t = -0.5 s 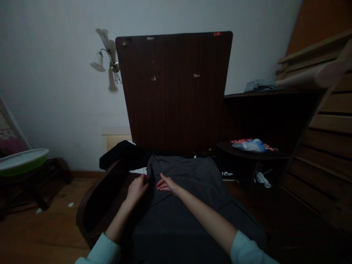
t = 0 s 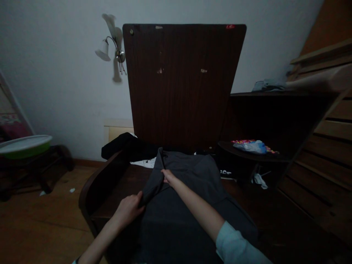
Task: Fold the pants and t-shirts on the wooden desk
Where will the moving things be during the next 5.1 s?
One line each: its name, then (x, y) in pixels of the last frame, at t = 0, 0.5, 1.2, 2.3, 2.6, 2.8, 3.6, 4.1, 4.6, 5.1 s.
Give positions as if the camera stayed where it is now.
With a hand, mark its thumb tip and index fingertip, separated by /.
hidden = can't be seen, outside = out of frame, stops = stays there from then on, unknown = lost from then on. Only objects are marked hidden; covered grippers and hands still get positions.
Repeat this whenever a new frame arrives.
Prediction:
dark gray t-shirt: (188, 203) (191, 205) (190, 204) (190, 206) (190, 208) stops
left hand: (143, 207)/(144, 199) (164, 227)/(168, 213) (173, 242)/(170, 240) (182, 213)/(178, 215) (177, 211)/(172, 217) (162, 206)/(157, 208) (168, 214)/(178, 212) (182, 228)/(185, 234) (177, 178)/(176, 173) (176, 176)/(174, 170)
right hand: (160, 173)/(159, 174) (161, 171)/(160, 173) (166, 163)/(166, 164) (172, 161)/(167, 158) (173, 164)/(169, 160) (173, 165)/(171, 160) (173, 167)/(171, 161) (173, 167)/(171, 160) (175, 167)/(172, 160) (177, 171)/(175, 168)

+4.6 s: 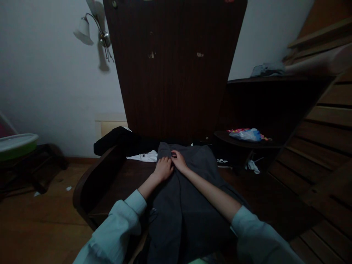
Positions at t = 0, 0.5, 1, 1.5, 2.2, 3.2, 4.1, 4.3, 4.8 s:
dark gray t-shirt: (187, 198) (188, 198) (190, 198) (187, 197) (190, 197) (182, 198) (179, 196) stops
left hand: (174, 170)/(173, 164) (173, 168)/(171, 161) (181, 173)/(187, 169) (185, 155)/(191, 159) (193, 149)/(195, 149) (184, 166)/(186, 159) (174, 172)/(175, 168) (176, 168)/(176, 166) (166, 158)/(164, 155)
right hand: (172, 158)/(169, 152) (174, 163)/(172, 160) (206, 153)/(209, 155) (184, 153)/(185, 149) (232, 205)/(226, 197) (194, 202)/(193, 205) (186, 215)/(184, 217) (182, 215)/(183, 217) (177, 159)/(173, 160)

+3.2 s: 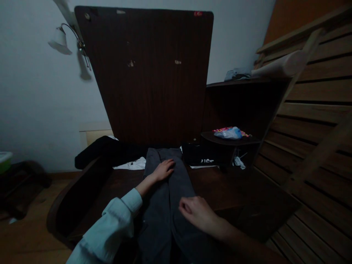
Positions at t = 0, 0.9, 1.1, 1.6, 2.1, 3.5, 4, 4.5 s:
dark gray t-shirt: (169, 202) (167, 201) (166, 199) (169, 199) (168, 196) stops
left hand: (171, 169)/(174, 162) (162, 177)/(163, 173) (164, 172)/(164, 170) (154, 164)/(152, 161) unknown
right hand: (180, 205)/(180, 208) (174, 220)/(172, 222) (169, 221)/(171, 222) (164, 163)/(161, 165) (163, 165)/(161, 162) (160, 166)/(162, 163) (160, 170)/(158, 170) (156, 162)/(155, 160)

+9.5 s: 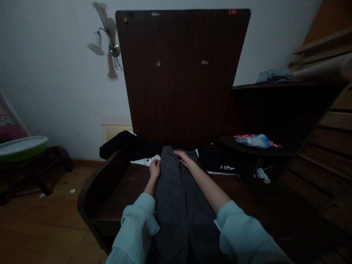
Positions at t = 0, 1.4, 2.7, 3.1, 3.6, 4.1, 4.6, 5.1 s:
dark gray t-shirt: (183, 200) (184, 202) (184, 198) (185, 199) (184, 199) (185, 195) stops
left hand: (159, 162)/(160, 162) (159, 162)/(161, 162) (183, 219)/(181, 200) (187, 220)/(182, 198) (186, 193)/(181, 180) (182, 173)/(180, 166) (178, 187)/(179, 181) (182, 189)/(178, 176)
right hand: (174, 153)/(172, 152) (177, 158)/(177, 155) (191, 213)/(190, 197) (189, 212)/(189, 196) (187, 189)/(189, 179) (184, 170)/(187, 164) (196, 183)/(190, 180) (190, 186)/(189, 176)

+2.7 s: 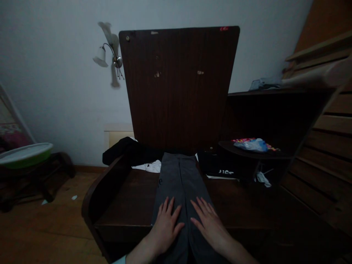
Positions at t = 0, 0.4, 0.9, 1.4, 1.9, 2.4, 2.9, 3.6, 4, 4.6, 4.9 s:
dark gray t-shirt: (184, 202) (185, 203) (185, 204) (186, 199) (186, 199) (186, 197) (185, 184) (186, 187) stops
left hand: (183, 223)/(181, 204) (187, 224)/(183, 203) (186, 197)/(181, 184) (182, 177)/(180, 170) (178, 191)/(179, 185) (182, 193)/(178, 180) (179, 175)/(177, 169) (165, 221)/(164, 196) (164, 217)/(162, 195) (157, 217)/(164, 204) (156, 217)/(161, 214)
right hand: (191, 217)/(190, 201) (189, 216)/(190, 201) (187, 193)/(189, 183) (184, 174)/(187, 168) (196, 187)/(191, 184) (190, 190)/(189, 181) (186, 175)/(187, 169) (179, 222)/(177, 204) (184, 207)/(177, 202) (185, 211)/(176, 208) (182, 208)/(176, 206)

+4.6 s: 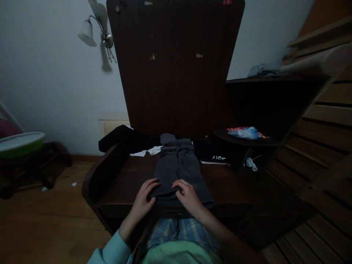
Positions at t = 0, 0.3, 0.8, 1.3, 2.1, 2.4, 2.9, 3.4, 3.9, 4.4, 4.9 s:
dark gray t-shirt: (180, 172) (180, 171) (180, 171) (179, 173) (178, 174) (179, 174) (178, 175) (178, 175) (178, 175) (181, 180) (180, 181)
left hand: (153, 197)/(160, 186) (153, 197)/(157, 195) (154, 197)/(160, 194) (153, 203)/(161, 196) (182, 202)/(185, 202) (179, 205)/(183, 204) (179, 206)/(183, 204) (162, 213)/(165, 188) (157, 205)/(164, 193) (176, 219)/(173, 206) (196, 230)/(191, 196)
right hand: (179, 191)/(171, 189) (176, 189)/(171, 187) (175, 181)/(172, 179) (182, 173)/(181, 176) (179, 163)/(181, 165) (192, 184)/(192, 182) (209, 210)/(197, 204) (200, 216)/(192, 198) (202, 208)/(190, 197) (207, 214)/(198, 204) (181, 160)/(178, 159)

